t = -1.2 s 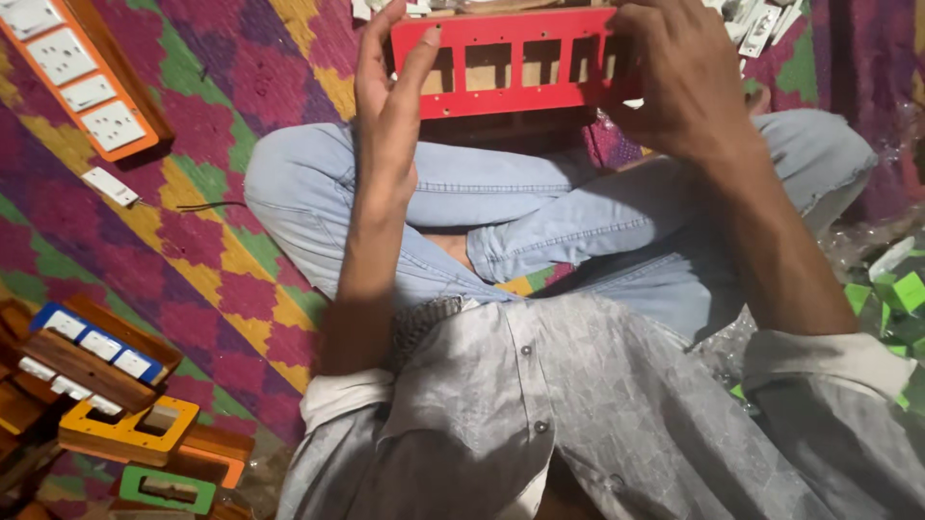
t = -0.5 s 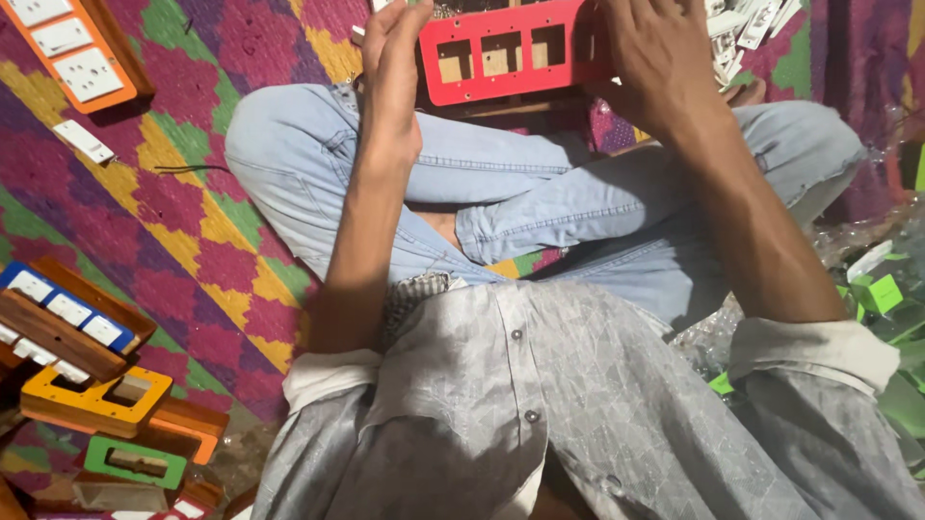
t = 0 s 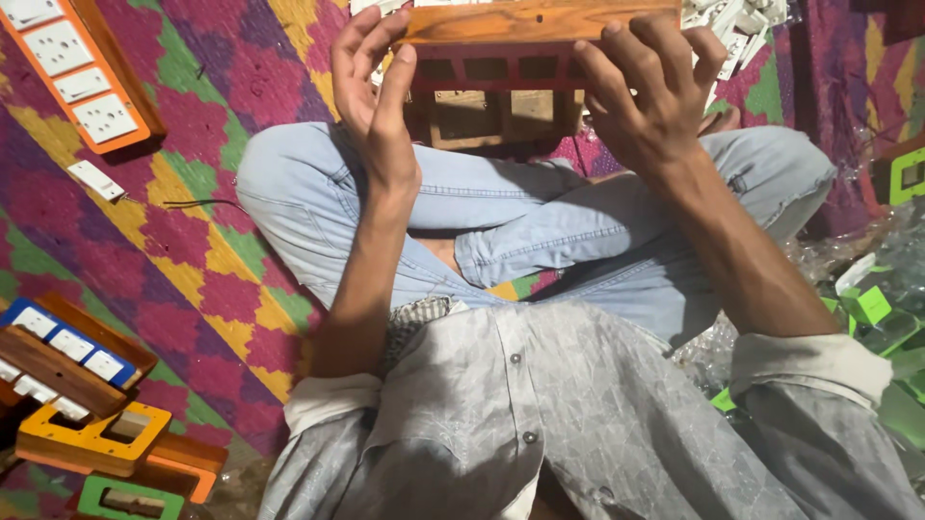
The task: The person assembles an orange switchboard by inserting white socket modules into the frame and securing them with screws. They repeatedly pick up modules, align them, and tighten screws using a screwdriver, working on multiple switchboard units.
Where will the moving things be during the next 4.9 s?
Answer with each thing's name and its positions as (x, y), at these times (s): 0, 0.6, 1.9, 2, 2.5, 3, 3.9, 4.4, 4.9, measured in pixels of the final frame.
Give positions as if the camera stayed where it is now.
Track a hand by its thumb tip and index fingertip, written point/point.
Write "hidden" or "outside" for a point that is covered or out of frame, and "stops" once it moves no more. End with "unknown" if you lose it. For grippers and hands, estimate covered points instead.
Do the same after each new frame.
red switchboard faceplate: (520, 66) (530, 49) (538, 93) (541, 92) outside outside (527, 68) (520, 26) (525, 63)
long wooden switchboard box: (532, 25) (530, 92) (520, 121) (521, 123) (512, 90) (180, 67) (204, 17) stops
left hand: (406, 56)/(374, 16) (462, 24)/(435, 2) (445, 3)/(457, 0) (443, 3)/(460, 4) outside/(448, 29) (85, 63)/(117, 50) (452, 46)/(449, 16) (419, 43)/(435, 32) (474, 61)/(487, 56)
right hand: (608, 76)/(589, 47) (587, 90)/(585, 47) (544, 151)/(554, 112) (555, 139)/(560, 103) outside outside (560, 93)/(544, 57) (545, 95)/(545, 39) (534, 117)/(524, 80)

